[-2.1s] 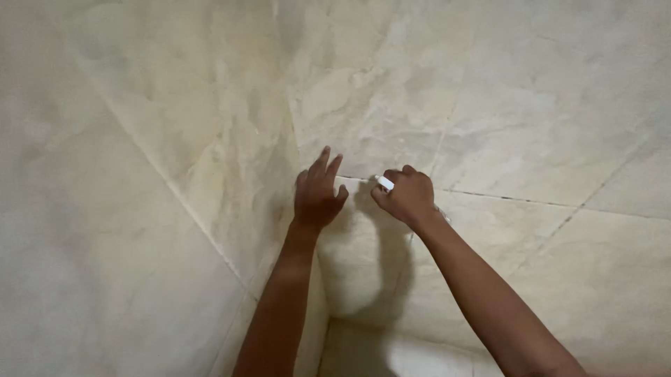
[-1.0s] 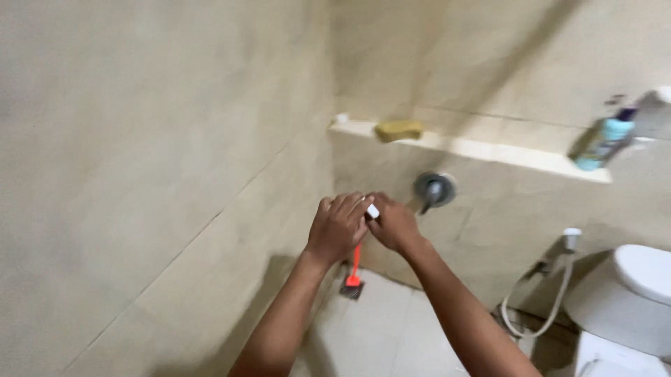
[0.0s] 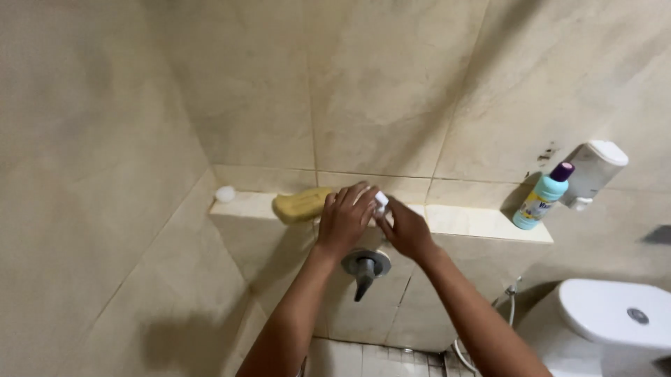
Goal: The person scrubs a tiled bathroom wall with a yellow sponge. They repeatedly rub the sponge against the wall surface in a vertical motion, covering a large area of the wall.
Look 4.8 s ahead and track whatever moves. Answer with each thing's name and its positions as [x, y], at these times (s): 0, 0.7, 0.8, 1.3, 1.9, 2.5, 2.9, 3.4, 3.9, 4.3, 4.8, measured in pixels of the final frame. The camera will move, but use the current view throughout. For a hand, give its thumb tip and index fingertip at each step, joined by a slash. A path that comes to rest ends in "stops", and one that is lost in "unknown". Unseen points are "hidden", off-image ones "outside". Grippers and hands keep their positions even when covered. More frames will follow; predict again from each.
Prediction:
white spray bottle: [379, 213] [411, 173] [401, 192] [401, 192] [401, 192] [401, 192] [401, 192] hidden hidden hidden hidden
yellow sponge: [304, 205] [304, 205] [304, 205] [304, 205] [300, 221] [301, 230] [218, 260] outside outside outside outside
left hand: [374, 208]/[377, 189] [420, 153]/[420, 132] [415, 156]/[415, 134] [321, 200]/[315, 176] [291, 233]/[286, 219] [295, 245]/[281, 212] [204, 280]/[190, 259] outside outside outside outside
right hand: [376, 215]/[380, 197] [410, 172]/[428, 143] [407, 172]/[428, 143] [328, 215]/[327, 185] [297, 233]/[296, 208] [298, 244]/[294, 212] [220, 279]/[207, 249] outside outside outside outside

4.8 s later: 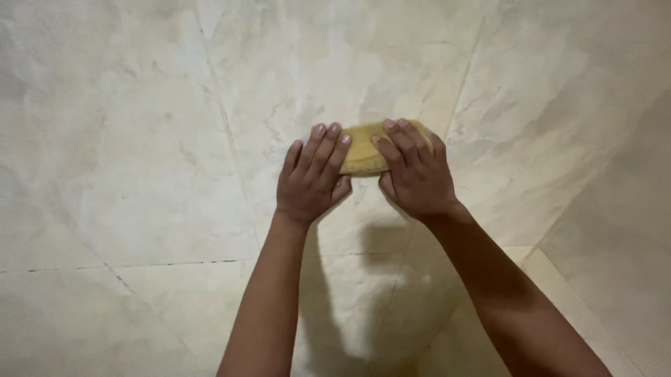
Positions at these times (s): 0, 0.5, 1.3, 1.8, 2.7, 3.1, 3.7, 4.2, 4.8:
yellow sponge: [369, 148] [375, 148] [401, 147] [415, 112] [373, 200] [405, 138] [397, 164] [415, 111] [326, 135]
left hand: [343, 169]/[345, 135] [344, 173]/[351, 131] [328, 162]/[321, 116] [330, 155]/[322, 111] [324, 154]/[323, 112] [322, 153]/[319, 111] [322, 155]/[319, 113] [318, 154]/[318, 113] [312, 165]/[317, 105]
right hand: [387, 169]/[377, 141] [382, 169]/[383, 138] [399, 168]/[404, 128] [401, 147]/[421, 94] [372, 219]/[365, 185] [398, 171]/[409, 121] [400, 179]/[390, 150] [403, 141]/[423, 92] [345, 158]/[334, 104]

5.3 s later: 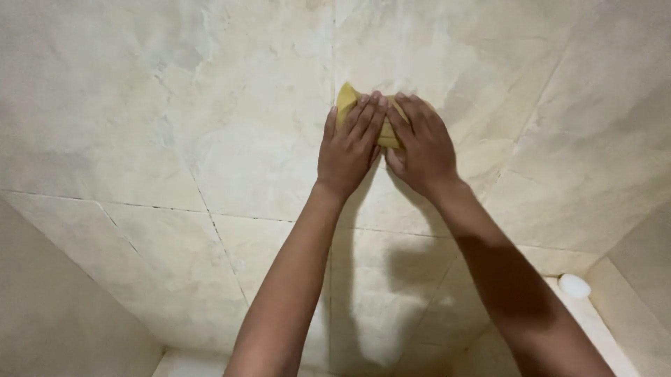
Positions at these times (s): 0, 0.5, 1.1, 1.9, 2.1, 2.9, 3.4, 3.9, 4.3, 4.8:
yellow sponge: [384, 117] [379, 123] [371, 130] [358, 117] [359, 116] [364, 123] [368, 137] [368, 134] [368, 137] [371, 164]
left hand: [381, 143]/[385, 101] [371, 142]/[374, 99] [373, 150]/[380, 108] [366, 133]/[365, 98] [368, 134]/[367, 99] [372, 138]/[370, 107] [375, 150]/[376, 123] [376, 146]/[377, 122] [373, 149]/[375, 123] [377, 179]/[375, 150]
right hand: [394, 145]/[392, 103] [431, 132]/[431, 103] [432, 138]/[433, 107] [421, 134]/[423, 103] [421, 136]/[423, 105] [422, 138]/[426, 104] [426, 143]/[430, 112] [427, 139]/[432, 108] [425, 140]/[429, 109] [422, 137]/[427, 104]

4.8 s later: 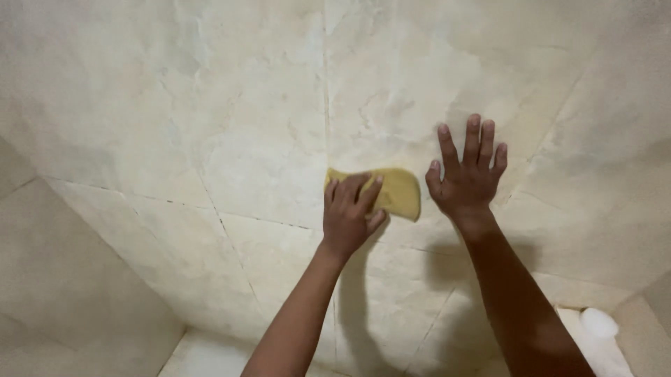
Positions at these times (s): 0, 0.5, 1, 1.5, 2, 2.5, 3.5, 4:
yellow sponge: [374, 193] [351, 140] [360, 179] [360, 122] [369, 190] [372, 130] [372, 160] [361, 118]
left hand: [382, 210]/[378, 178] [359, 158]/[357, 121] [365, 198]/[366, 166] [369, 144]/[366, 103] [372, 203]/[377, 175] [378, 147]/[377, 112] [379, 178]/[378, 144] [368, 137]/[365, 98]

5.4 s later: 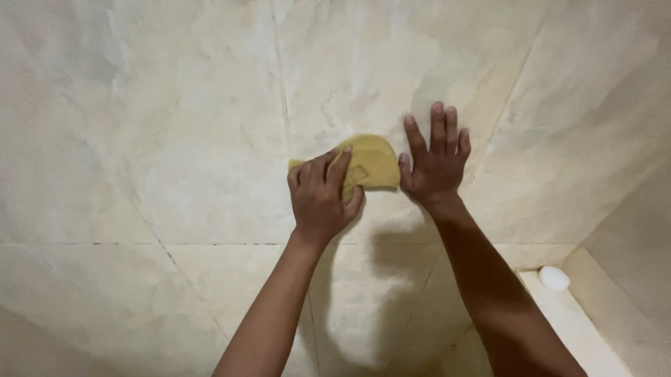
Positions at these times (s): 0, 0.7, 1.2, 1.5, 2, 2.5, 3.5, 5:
yellow sponge: [347, 168] [342, 173] [349, 165] [351, 168] [389, 160] [408, 103] [391, 227] [412, 205]
left hand: [356, 185]/[348, 149] [359, 188]/[342, 156] [359, 184]/[347, 149] [362, 187]/[353, 149] [366, 174]/[392, 141] [390, 132]/[401, 87] [372, 241]/[383, 216] [398, 218]/[406, 198]
right hand: [406, 147]/[412, 110] [403, 156]/[406, 120] [406, 147]/[411, 111] [407, 149]/[412, 113] [390, 194]/[396, 142] [430, 125]/[431, 94] [408, 241]/[404, 221] [435, 222]/[428, 196]

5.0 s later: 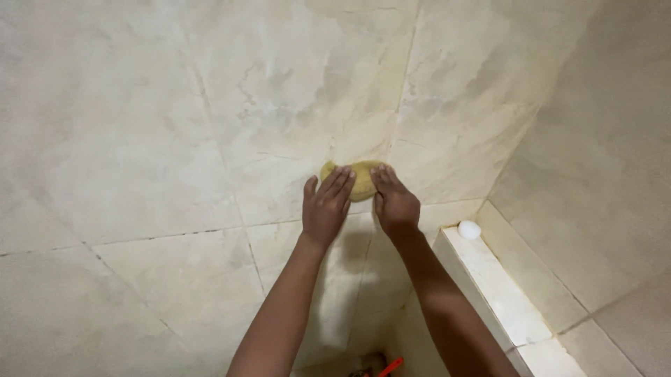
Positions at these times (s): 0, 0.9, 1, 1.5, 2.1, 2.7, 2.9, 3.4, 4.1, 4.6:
yellow sponge: [359, 179] [345, 116] [344, 125] [343, 134] [344, 163] [358, 215] [377, 193] [418, 104] [380, 189] [400, 163]
left hand: [347, 193]/[353, 173] [329, 137]/[333, 102] [333, 146]/[336, 116] [332, 154]/[334, 130] [332, 180]/[334, 161] [347, 235]/[352, 208] [371, 216]/[376, 171] [325, 159]/[318, 120] [329, 150]/[323, 115] [329, 154]/[324, 119]
right hand: [381, 193]/[372, 169] [374, 127]/[365, 96] [370, 136]/[363, 107] [367, 146]/[359, 122] [366, 175]/[359, 154] [363, 237]/[364, 194] [385, 213]/[391, 170] [419, 136]/[422, 84] [374, 207]/[373, 185] [397, 175]/[383, 156]

